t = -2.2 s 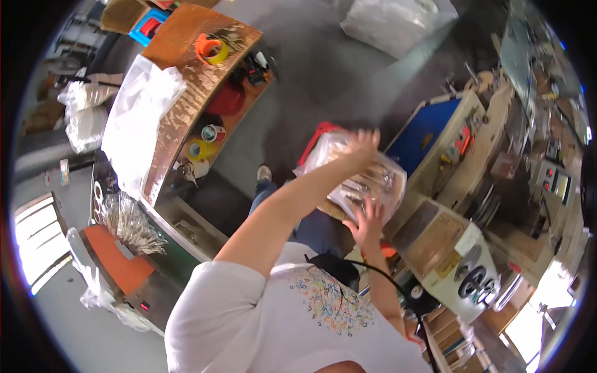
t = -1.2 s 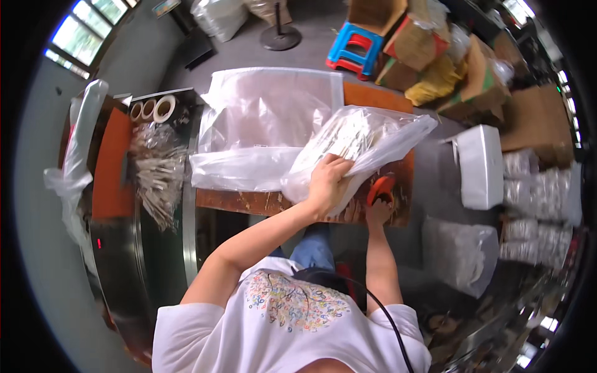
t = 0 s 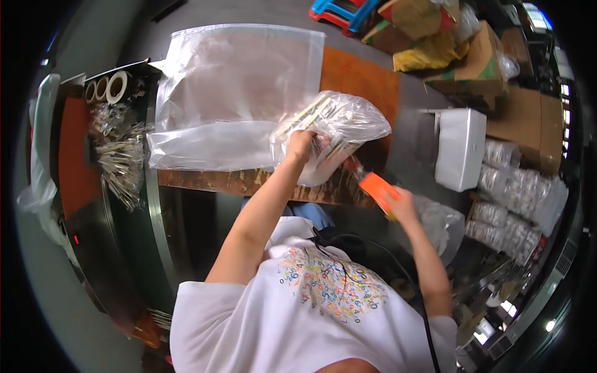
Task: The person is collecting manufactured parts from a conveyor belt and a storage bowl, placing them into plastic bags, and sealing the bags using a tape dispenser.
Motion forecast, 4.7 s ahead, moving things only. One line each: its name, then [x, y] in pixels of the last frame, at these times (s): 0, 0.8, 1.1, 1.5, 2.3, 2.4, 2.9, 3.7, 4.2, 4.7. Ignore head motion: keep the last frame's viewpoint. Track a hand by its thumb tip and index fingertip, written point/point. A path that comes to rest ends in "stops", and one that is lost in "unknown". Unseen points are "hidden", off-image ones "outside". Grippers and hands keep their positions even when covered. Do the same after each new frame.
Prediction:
clear bag of wrapped chopsticks: [328, 131] [307, 127] [363, 183] [405, 246] [433, 221] [433, 221] hidden hidden hidden hidden
orange tape dispenser: [379, 191] [350, 174] [350, 174] [350, 174] [350, 174] [350, 174] [350, 174] hidden hidden hidden
large filled plastic sack: [437, 228] [437, 228] [437, 228] [437, 228] [429, 230] [429, 231] [433, 219] hidden hidden [422, 234]
clear plastic bag: hidden hidden hidden hidden hidden hidden hidden hidden [48, 213] [171, 332]
left hand: [315, 131]/[321, 130] [277, 115]/[266, 105] [388, 135]/[375, 130] [447, 240]/[441, 240] [435, 223]/[430, 224] [437, 223]/[432, 224] [433, 226]/[431, 225] [251, 270]/[250, 266] [157, 273]/[157, 266] [214, 341]/[209, 339]
right hand: [384, 192]/[385, 197] [317, 142]/[338, 134] [392, 192]/[382, 182] [422, 277]/[423, 269] [438, 236]/[435, 236] [437, 235]/[434, 236] [430, 199]/[431, 191] [102, 175]/[103, 163] [53, 219]/[55, 217] [168, 332]/[173, 330]

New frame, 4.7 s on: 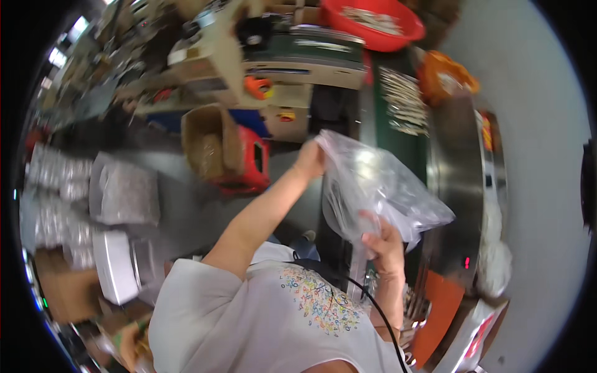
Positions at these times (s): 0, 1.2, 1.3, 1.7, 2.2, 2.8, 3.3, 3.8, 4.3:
clear plastic bag: [378, 191] [228, 150] [230, 155] [232, 155] [235, 168] [214, 152] hidden hidden hidden
bunch of wrapped chopsticks: [389, 307] [389, 307] [389, 307] [389, 307] [389, 307] [389, 307] [389, 307] [386, 305] [415, 245]
left hand: [325, 131]/[332, 139] [196, 132]/[200, 137] [195, 137]/[197, 145] [198, 165]/[202, 167] [209, 178]/[206, 179] [212, 167]/[217, 158] [341, 216]/[342, 209] [383, 302]/[396, 279] [414, 243]/[413, 227]
right hand: [367, 230]/[365, 213] [265, 123]/[266, 130] [267, 129]/[268, 134] [266, 171]/[267, 171] [265, 170]/[267, 172] [264, 171]/[263, 172] [382, 336]/[378, 346] [362, 327]/[344, 343] [397, 253]/[393, 263]

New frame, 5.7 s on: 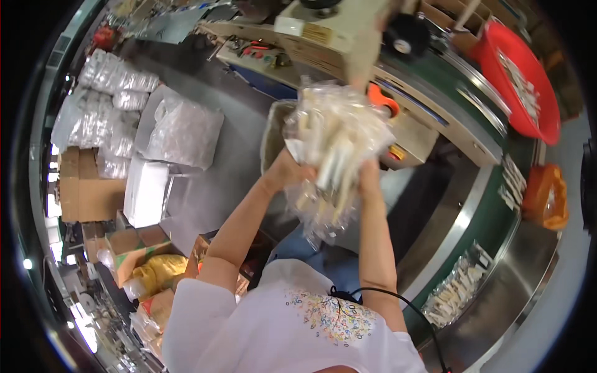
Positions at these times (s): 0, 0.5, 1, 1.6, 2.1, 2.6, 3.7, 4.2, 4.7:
bunch of wrapped chopsticks: [334, 154] [310, 140] hidden hidden hidden hidden hidden hidden hidden
bunch of wrapped chopsticks: outside outside outside outside [371, 369] [416, 347] [308, 152] [298, 160] [284, 159]
left hand: [323, 182]/[326, 145] [294, 150]/[291, 146] [342, 121]/[341, 121] outside/[374, 357] [363, 368]/[375, 352] [417, 352]/[427, 334] [309, 152]/[318, 151] [308, 152]/[315, 166] [306, 154]/[317, 147]
right hand: [354, 155]/[357, 139] [321, 128]/[327, 130] [370, 368]/[367, 368] [347, 370]/[336, 372] [353, 360]/[351, 359] [403, 348]/[401, 340] [286, 150]/[303, 148] [287, 167]/[289, 163] [285, 157]/[282, 152]

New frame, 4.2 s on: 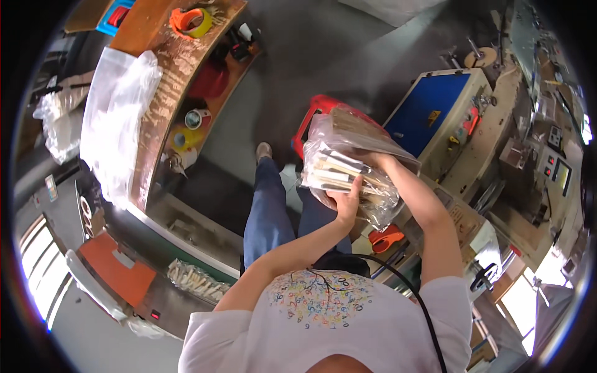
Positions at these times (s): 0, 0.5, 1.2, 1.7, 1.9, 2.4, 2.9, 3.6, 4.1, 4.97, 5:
orange tape dispenser: [191, 21] [191, 21] [191, 21] [191, 21] [191, 21] [196, 26] hidden outside [211, 1] [205, 7] [205, 7]
clear plastic bag: [353, 154] [353, 154] [366, 165] [345, 165] [284, 142] [105, 50] [145, 39] [155, 37] [144, 35] [152, 34] [155, 31]
bunch of wrapped chopsticks: [353, 179] [362, 177] [380, 175] hidden hidden hidden hidden hidden hidden hidden hidden
left hand: [357, 178]/[337, 174] [359, 196]/[363, 199] [356, 134]/[353, 101] [351, 166]/[349, 155] [251, 148]/[242, 129] [94, 57]/[95, 64] [133, 36]/[142, 35] [139, 48]/[143, 45] [121, 50]/[130, 51] [127, 70]/[133, 60] [128, 67]/[135, 55]
right hand: [342, 154]/[343, 143] [357, 156]/[360, 143] [360, 194]/[381, 164] [373, 165]/[372, 162] [278, 101]/[265, 99] [202, 45]/[208, 32] unknown

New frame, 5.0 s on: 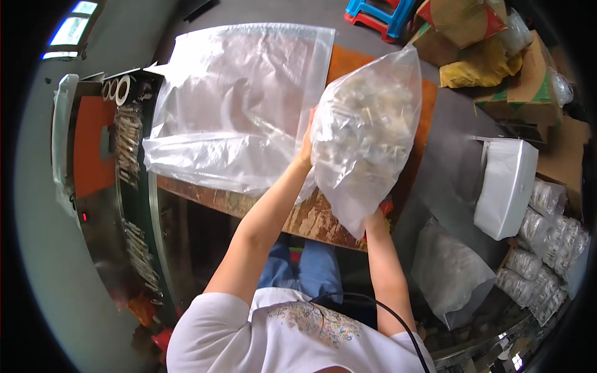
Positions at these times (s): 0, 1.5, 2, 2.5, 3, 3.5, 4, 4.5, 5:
large translucent plastic bag: [240, 107] [164, 160] [250, 111] [184, 165] [135, 142] [129, 102] [71, 122] stops
clear plastic bag: [364, 137] [253, 200] [284, 109] [309, 87] [297, 96] [236, 89] hidden hidden hidden
left hand: [313, 119]/[330, 117] [200, 215]/[202, 200] [206, 198]/[184, 193] [141, 269]/[131, 228] unknown
right hand: [377, 180]/[364, 168] [251, 185]/[270, 172] [265, 153]/[279, 142] [294, 84]/[325, 88] [301, 90]/[339, 72] [236, 83]/[269, 54] outside [59, 155]/[60, 151] [53, 216]/[54, 211]

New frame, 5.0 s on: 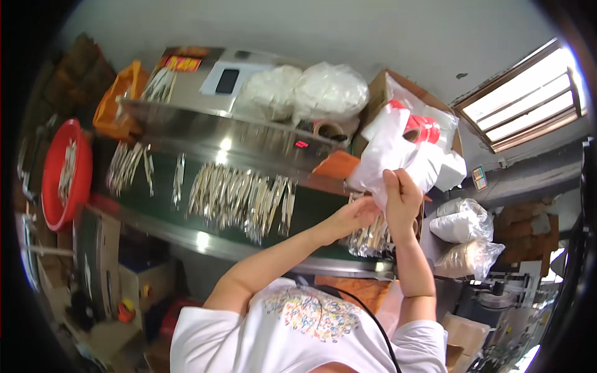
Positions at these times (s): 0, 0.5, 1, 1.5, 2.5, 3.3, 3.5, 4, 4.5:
clear plastic bag: [392, 159] [291, 292] [213, 368] [166, 358] [159, 355] stops
bunch of wrapped chopsticks: [368, 235] [368, 235] [368, 235] [368, 235] [368, 235] [365, 225] [350, 220] [233, 190] [226, 170]
left hand: [371, 216]/[376, 202] [221, 272]/[234, 270] [213, 372]/outside [171, 366]/[178, 364] [202, 368]/[200, 360] [243, 224]/[248, 236] [236, 224]/[231, 230] [226, 197]/[212, 188] [230, 159]/[228, 158]
right hand: [387, 172]/[389, 181] [295, 209]/[292, 220] [216, 306]/[216, 301] [160, 312]/[163, 308] [220, 293]/[223, 289] [383, 218]/[384, 233] [367, 218]/[371, 223] [262, 206]/[268, 205] [267, 165]/[261, 171]

